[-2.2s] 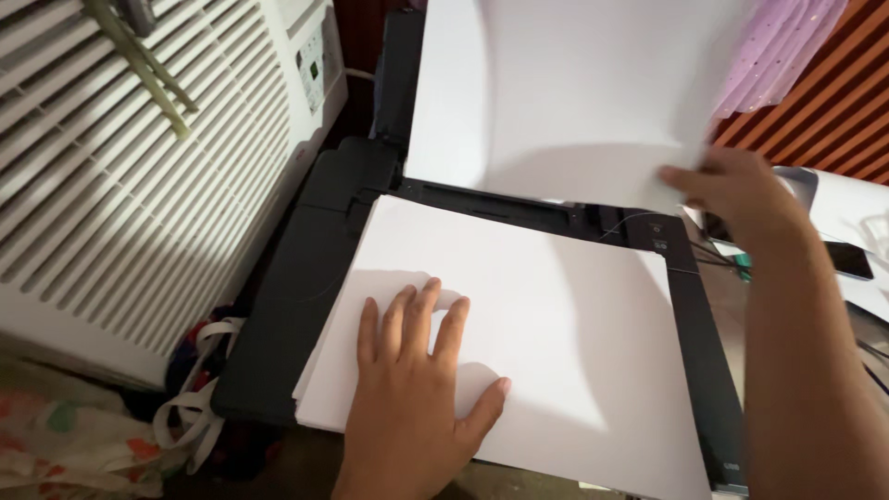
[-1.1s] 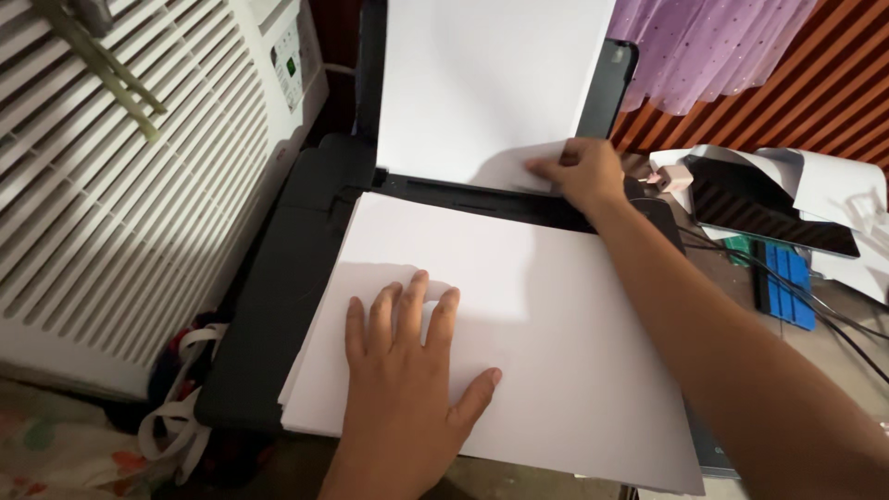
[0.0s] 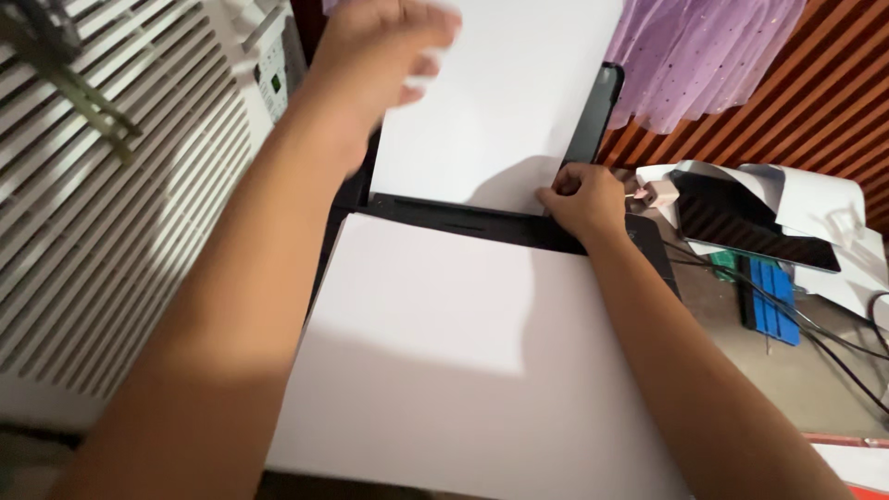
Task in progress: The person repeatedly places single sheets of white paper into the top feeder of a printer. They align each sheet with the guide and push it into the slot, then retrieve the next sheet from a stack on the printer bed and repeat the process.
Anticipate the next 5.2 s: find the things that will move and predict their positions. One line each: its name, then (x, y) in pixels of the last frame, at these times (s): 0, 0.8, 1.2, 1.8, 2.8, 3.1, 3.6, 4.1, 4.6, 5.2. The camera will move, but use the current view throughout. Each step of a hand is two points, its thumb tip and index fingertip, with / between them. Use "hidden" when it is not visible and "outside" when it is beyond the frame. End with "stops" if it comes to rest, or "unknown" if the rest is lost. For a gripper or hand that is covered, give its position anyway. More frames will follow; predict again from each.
left hand: (452, 33)/(451, 36) (353, 77)/(352, 81) (385, 234)/(341, 203) (408, 272)/(351, 225) (414, 181)/(395, 180) (422, 192)/(397, 185) (416, 179)/(377, 155) (418, 179)/(388, 160) (427, 184)/(380, 148) (422, 182)/(395, 172)
right hand: (540, 195)/(557, 194) (556, 152)/(577, 156) (569, 150)/(577, 149) (578, 155)/(589, 152) (585, 158)/(591, 151) (574, 161)/(585, 140) (545, 182)/(571, 174) (553, 182)/(555, 195) (567, 174)/(569, 171) (555, 176)/(585, 161)

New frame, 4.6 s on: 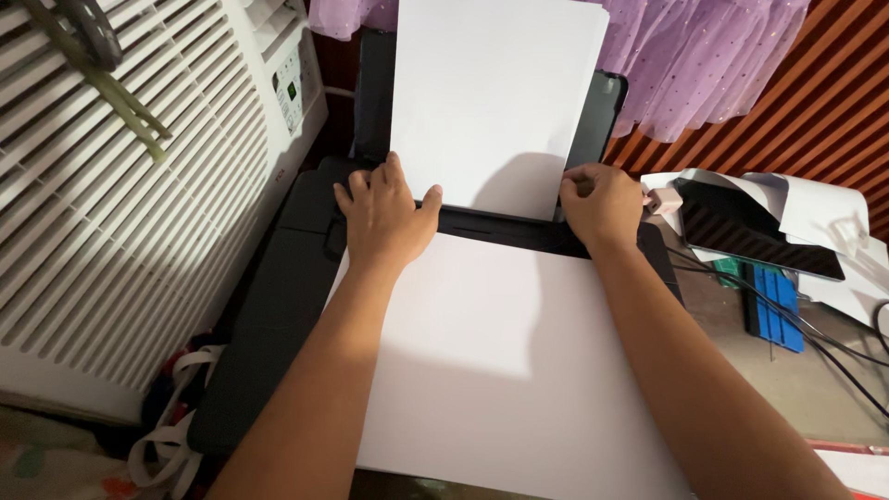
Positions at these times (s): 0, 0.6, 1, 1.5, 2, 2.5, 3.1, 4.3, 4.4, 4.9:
white paper sheet: (490, 364) (490, 364) (490, 364) (490, 364) (490, 364) (490, 364) (490, 364) (499, 383) (500, 382) (491, 369)
left hand: (433, 194)/(389, 159) (429, 192)/(403, 182) (434, 195)/(407, 180) (446, 224)/(443, 213) outside/(565, 409) outside/(501, 411) (384, 465)/(302, 392) (343, 402)/(306, 343) (342, 409)/(306, 346) (348, 419)/(306, 369)
right hand: (567, 184)/(569, 182) (556, 186)/(584, 172) (563, 187)/(569, 177) (533, 219)/(587, 163) (556, 182)/(589, 147) outside/(533, 354) outside/(533, 345) outside/(517, 374) (520, 497)/(517, 379) outside/(541, 436)

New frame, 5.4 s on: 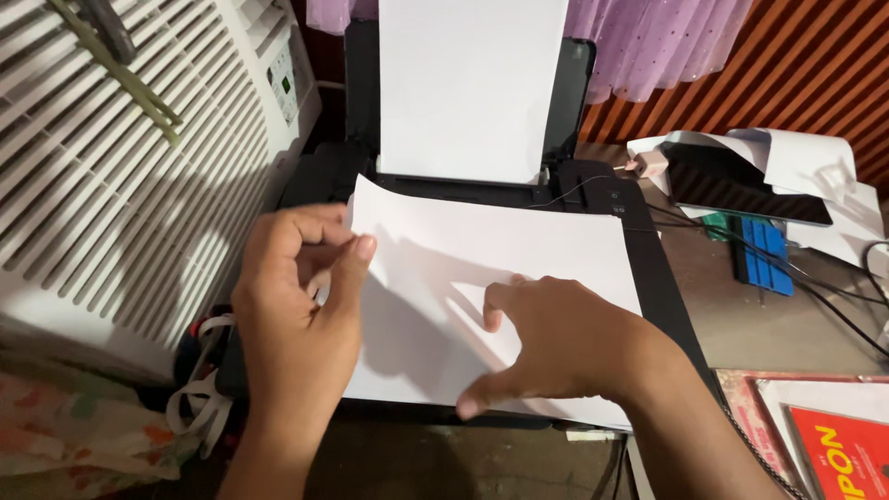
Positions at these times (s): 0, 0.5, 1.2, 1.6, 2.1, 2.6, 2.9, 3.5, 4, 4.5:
white paper sheet: (486, 285) (507, 225) (501, 56) (486, 82) (481, 79) (474, 81) (473, 85) (474, 81) (472, 84) (472, 76)
left hand: (367, 239)/(349, 242) (432, 277)/(393, 239) (454, 327)/(426, 271) (455, 331)/(430, 275) (459, 326)/(429, 272) (461, 324)/(430, 269) (450, 301)/(421, 270) (446, 162)/(417, 147) (434, 157)/(383, 130) (448, 177)/(411, 154)
right hand: (474, 417)/(499, 336) (555, 257)/(553, 270) (559, 75)/(565, 69) (536, 128)/(541, 127) (546, 168)/(553, 169) (532, 177)/(550, 164) (564, 137)/(591, 92) (520, 168)/(559, 141) (520, 176)/(547, 147) (514, 187)/(523, 185)

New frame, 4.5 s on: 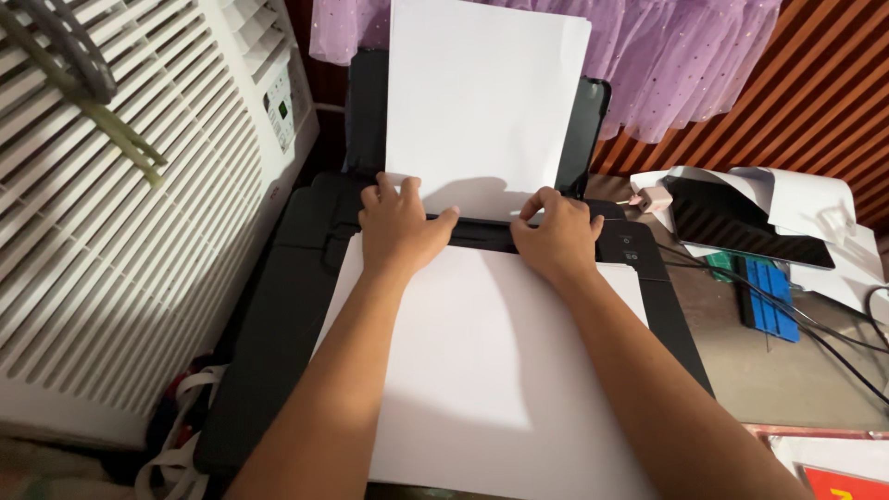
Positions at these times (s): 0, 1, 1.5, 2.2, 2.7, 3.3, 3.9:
white paper sheet: (479, 111) (471, 166) stops
left hand: (450, 215)/(411, 188) (398, 302)/(343, 256) (387, 301)/(345, 252) (369, 292)/(352, 252) (371, 293)/(377, 255) (372, 297)/(373, 244) (375, 298)/(376, 254)
right hand: (520, 226)/(529, 223) (502, 209)/(504, 186) (485, 253)/(486, 248) (491, 257)/(486, 246) (458, 258)/(450, 199) (440, 288)/(417, 217) (446, 280)/(426, 240)

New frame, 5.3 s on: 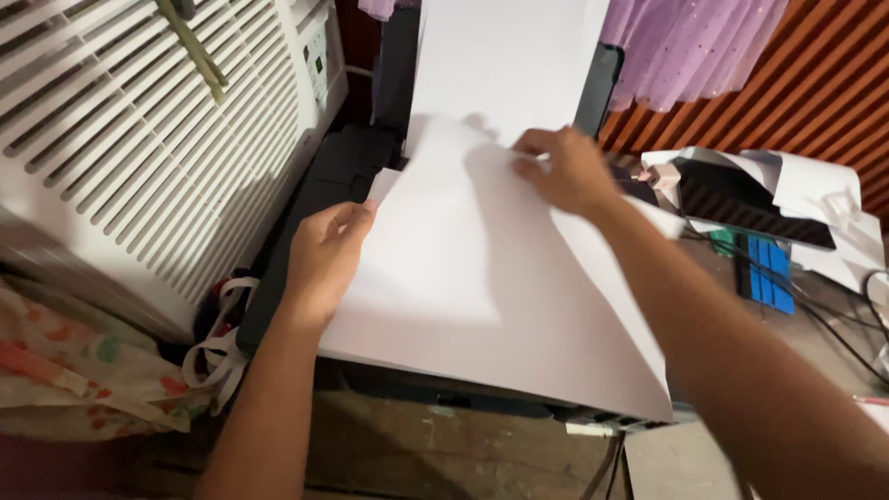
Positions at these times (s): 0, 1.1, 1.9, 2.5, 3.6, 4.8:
white paper sheet: (500, 264) (510, 78) (508, 78) (496, 89) (496, 89) hidden
white paper sheet: hidden (499, 279) (499, 279) (499, 279) (496, 281) (534, 152)
left hand: (372, 205)/(378, 218) (373, 200)/(393, 213) (376, 201)/(392, 211) (375, 204)/(391, 213) (415, 240)/(413, 232) (485, 332)/(479, 319)
right hand: (520, 168)/(515, 161) (637, 20)/(633, 15) (611, 46)/(608, 45) (599, 119)/(613, 105) (492, 394)/(456, 289) (610, 142)/(611, 114)

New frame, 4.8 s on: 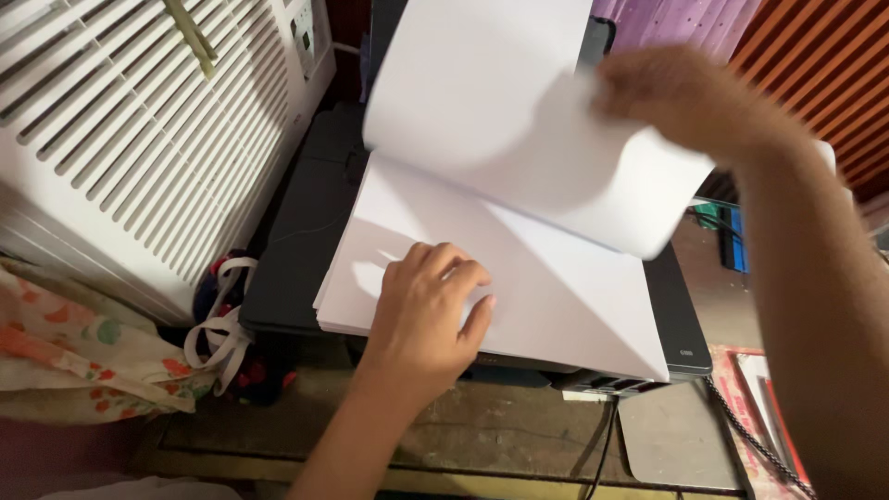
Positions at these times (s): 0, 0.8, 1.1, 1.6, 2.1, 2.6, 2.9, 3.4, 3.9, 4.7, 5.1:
white paper sheet: (528, 125) (499, 40) (501, 40) (492, 54) (493, 52) (490, 47) (493, 47) (490, 45) (484, 39) (489, 45) (488, 49)
left hand: (487, 303)/(480, 290) (487, 295)/(472, 245) (490, 297)/(474, 242) (489, 292)/(474, 247) (486, 292)/(473, 248) (489, 292)/(473, 248) (488, 294)/(472, 249) (486, 295)/(472, 247) (397, 69)/(378, 61) (430, 113)/(405, 108) (425, 119)/(394, 94)
right hand: (605, 112)/(605, 84) (578, 56)/(588, 57) (563, 93)/(572, 94) (557, 114)/(572, 120) (575, 131)/(578, 137) (553, 149)/(556, 139) (548, 151)/(561, 127) (539, 154)/(553, 132) (547, 134)/(563, 135) (543, 145)/(555, 128) (540, 147)/(552, 138)

